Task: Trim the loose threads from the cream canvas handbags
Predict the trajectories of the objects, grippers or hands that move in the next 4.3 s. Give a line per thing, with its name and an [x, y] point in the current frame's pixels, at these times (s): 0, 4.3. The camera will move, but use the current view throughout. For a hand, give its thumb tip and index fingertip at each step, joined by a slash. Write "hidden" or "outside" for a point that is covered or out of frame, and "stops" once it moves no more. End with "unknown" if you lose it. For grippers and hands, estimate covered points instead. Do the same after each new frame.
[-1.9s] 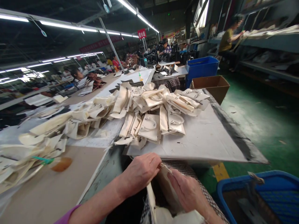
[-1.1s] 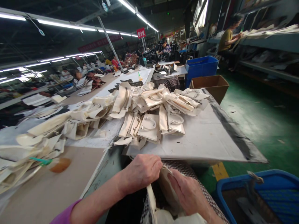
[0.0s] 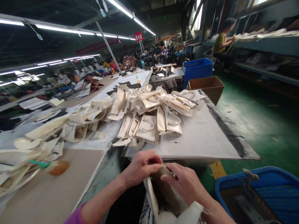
cream canvas handbag: [170, 122] [160, 164]
left hand: [160, 166]/[161, 167] [155, 149]/[156, 155]
right hand: [164, 175]/[163, 170] [185, 152]/[190, 144]

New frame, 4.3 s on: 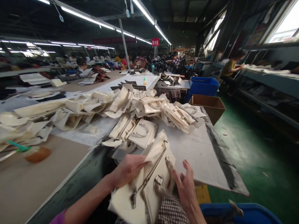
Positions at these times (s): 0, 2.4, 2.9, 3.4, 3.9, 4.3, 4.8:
cream canvas handbag: [147, 180] [129, 214] [131, 212] [131, 211] [139, 208] [139, 223] outside
left hand: [146, 164]/[145, 169] [155, 212]/[154, 197] unknown
right hand: [176, 172]/[183, 164] [154, 185]/[148, 183] [157, 189]/[157, 196] [156, 188]/[156, 190] [159, 188]/[157, 193] [158, 205]/[158, 209] [165, 205]/[164, 212]

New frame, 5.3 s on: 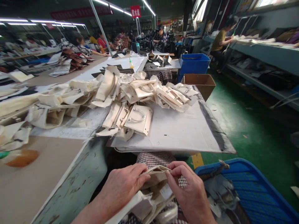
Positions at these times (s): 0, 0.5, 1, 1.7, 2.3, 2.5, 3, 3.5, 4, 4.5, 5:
cream canvas handbag: [152, 196] [154, 192] [150, 192] [149, 193] [150, 193] [151, 193] [151, 193] [150, 196] [147, 202] [141, 204] [142, 203]
left hand: [146, 175]/[146, 174] [147, 170]/[147, 172] [147, 169]/[148, 169] [153, 170]/[154, 169] [155, 165]/[156, 168] [156, 165]/[156, 169] [153, 165]/[154, 166] [153, 170]/[158, 171] [145, 175]/[151, 169] [126, 197]/[125, 192] [130, 197]/[131, 186]
right hand: [171, 172]/[173, 181] [172, 170]/[174, 178] [170, 169]/[173, 176] [169, 169]/[169, 170] [168, 170]/[167, 170] [169, 171]/[168, 171] [169, 171]/[168, 171] [169, 173]/[168, 174] [157, 173]/[152, 169] [159, 177]/[153, 172] [160, 178]/[156, 175]

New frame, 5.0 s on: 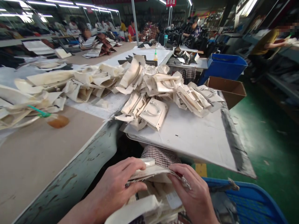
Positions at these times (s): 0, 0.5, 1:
cream canvas handbag: [154, 193] [155, 189] [152, 185]
left hand: [142, 183]/[145, 173] [156, 168]/[160, 169] [155, 164]/[165, 161]
right hand: [173, 175]/[171, 171] [169, 167]/[168, 166] [170, 163]/[166, 162]

